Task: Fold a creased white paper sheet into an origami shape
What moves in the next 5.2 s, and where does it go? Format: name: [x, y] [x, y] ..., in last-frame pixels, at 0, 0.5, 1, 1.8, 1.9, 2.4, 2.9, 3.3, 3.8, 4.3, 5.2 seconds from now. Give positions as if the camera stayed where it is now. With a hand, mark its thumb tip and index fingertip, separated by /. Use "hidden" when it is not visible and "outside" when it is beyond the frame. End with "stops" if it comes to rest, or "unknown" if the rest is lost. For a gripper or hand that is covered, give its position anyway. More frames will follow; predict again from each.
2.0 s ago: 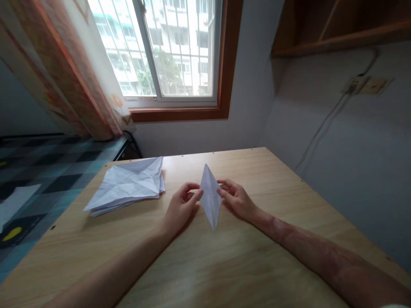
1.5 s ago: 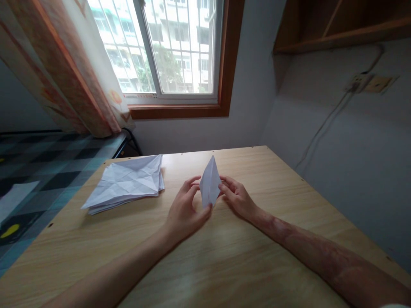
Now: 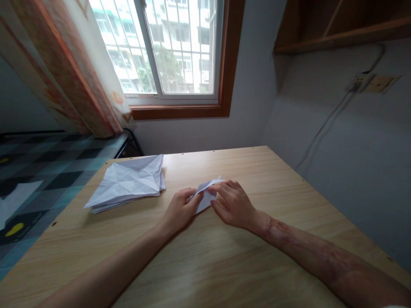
creased white paper sheet: [206, 194] [205, 201] [206, 194] [204, 188] [204, 186] [204, 185] [207, 183] [204, 177] [212, 184] [209, 194] [210, 201]
left hand: [204, 192]/[206, 201] [208, 194]/[204, 205] [203, 193]/[199, 196] [195, 186]/[195, 181] [196, 186]/[195, 183] [198, 182]/[189, 173] [206, 189]/[208, 191] [194, 180]/[195, 189] [200, 184]/[197, 186] [198, 192]/[193, 195] [189, 185]/[182, 199]
right hand: [213, 202]/[208, 193] [214, 208]/[211, 202] [216, 202]/[210, 206] [217, 208]/[212, 196] [212, 209]/[208, 196] [218, 194]/[217, 197] [220, 191]/[220, 193] [220, 191]/[224, 194] [216, 203]/[220, 205] [216, 216]/[217, 213] [218, 230]/[214, 236]

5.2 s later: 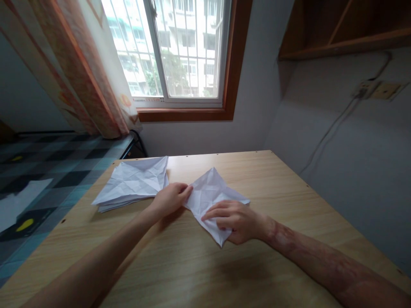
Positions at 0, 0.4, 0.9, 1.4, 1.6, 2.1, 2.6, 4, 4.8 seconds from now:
creased white paper sheet: [215, 204] [218, 208] [219, 203] [218, 205] [192, 190] [135, 182] stops
left hand: [194, 187]/[187, 200] [200, 197]/[207, 192] [211, 213]/[206, 188] [202, 194]/[202, 187] [171, 174]/[173, 175] [119, 173]/[103, 175] [157, 187]/[150, 173] [206, 226]/[206, 193] [206, 226]/[206, 194]
right hand: [222, 233]/[218, 239] [215, 231]/[211, 228] [222, 195]/[224, 177] [221, 198]/[223, 177] [225, 190]/[227, 176] [224, 192]/[224, 178] [222, 198]/[222, 181] [227, 209]/[226, 186] [227, 209]/[225, 186]

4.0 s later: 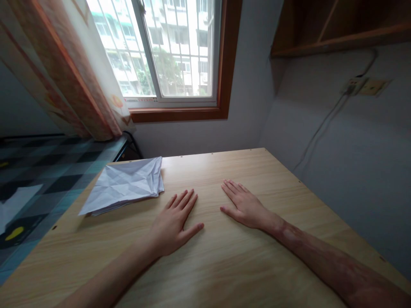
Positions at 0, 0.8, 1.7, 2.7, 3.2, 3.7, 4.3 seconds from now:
creased white paper sheet: [127, 184] [127, 184] [131, 179] [129, 181] [191, 184] [203, 199] [203, 193]
left hand: [200, 226]/[200, 194] [200, 226]/[200, 195] [125, 190]/[131, 184] [119, 186]/[122, 183] [193, 209]/[201, 195] [201, 235]/[210, 208] [183, 205]/[191, 202]
right hand: [221, 208]/[220, 186] [221, 208]/[219, 186] [222, 206]/[221, 187] [222, 207]/[220, 187] [232, 190]/[233, 172] [224, 207]/[218, 191] [235, 202]/[220, 192]

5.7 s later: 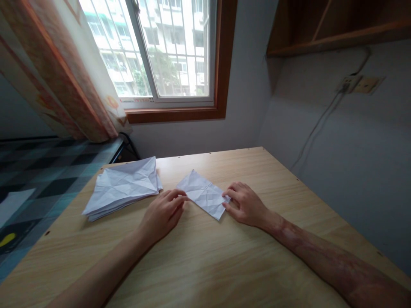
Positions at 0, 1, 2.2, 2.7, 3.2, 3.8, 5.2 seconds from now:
creased white paper sheet: [203, 194] [208, 212] [206, 206] [203, 204] [205, 203] [206, 203] [196, 200]
left hand: [183, 203]/[190, 202] [193, 220]/[198, 220] [200, 237]/[211, 207] [201, 244]/[213, 212] [205, 246]/[213, 207] [205, 237]/[211, 214] [194, 209]/[196, 210]
right hand: [224, 204]/[223, 198] [221, 207]/[223, 183] [218, 233]/[208, 198] [210, 227]/[203, 192] [240, 243]/[228, 206] [211, 184]/[211, 183] [207, 200]/[205, 178]

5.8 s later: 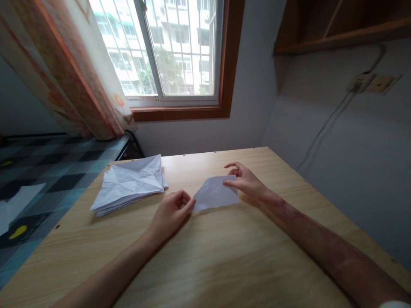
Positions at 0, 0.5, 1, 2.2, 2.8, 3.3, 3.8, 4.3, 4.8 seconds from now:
creased white paper sheet: [216, 194] [216, 198] [204, 198] [207, 198] [208, 195] [207, 194] [210, 186] [206, 195] [206, 198]
left hand: [196, 201]/[190, 206] [203, 218]/[213, 203] [202, 212]/[206, 194] [202, 208]/[207, 199] [205, 206]/[203, 202] [196, 202]/[203, 200] [203, 186]/[207, 186] [193, 195]/[194, 193] [197, 189]/[196, 190]
right hand: [223, 184]/[224, 169] [221, 188]/[222, 182] [217, 214]/[203, 194] [234, 228]/[224, 196] [232, 214]/[225, 192] [230, 211]/[225, 191] [210, 193]/[216, 179] [218, 191]/[208, 185] [214, 194]/[207, 187]

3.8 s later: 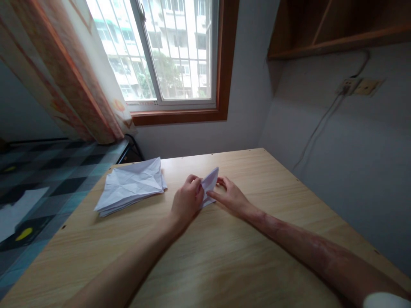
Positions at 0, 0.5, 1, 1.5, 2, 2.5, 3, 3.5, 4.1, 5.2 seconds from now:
creased white paper sheet: [208, 187] [204, 195] [204, 198] [205, 200] [206, 204] [207, 203] [207, 199] [210, 197] [209, 198] [207, 199]
left hand: [201, 187]/[205, 187] [191, 195]/[193, 193] [195, 190]/[194, 190] [194, 198]/[198, 194] [198, 213]/[210, 191] [202, 203]/[207, 198] [203, 201]/[206, 196] [201, 199]/[206, 200] [201, 198]/[208, 200] [200, 199]/[205, 186]
right hand: [208, 193]/[214, 180] [215, 191]/[206, 186] [212, 194]/[205, 188] [215, 194]/[206, 191] [211, 212]/[204, 186] [211, 200]/[203, 189] [213, 203]/[213, 201] [215, 194]/[212, 188] [214, 193]/[218, 189] [213, 204]/[205, 207]

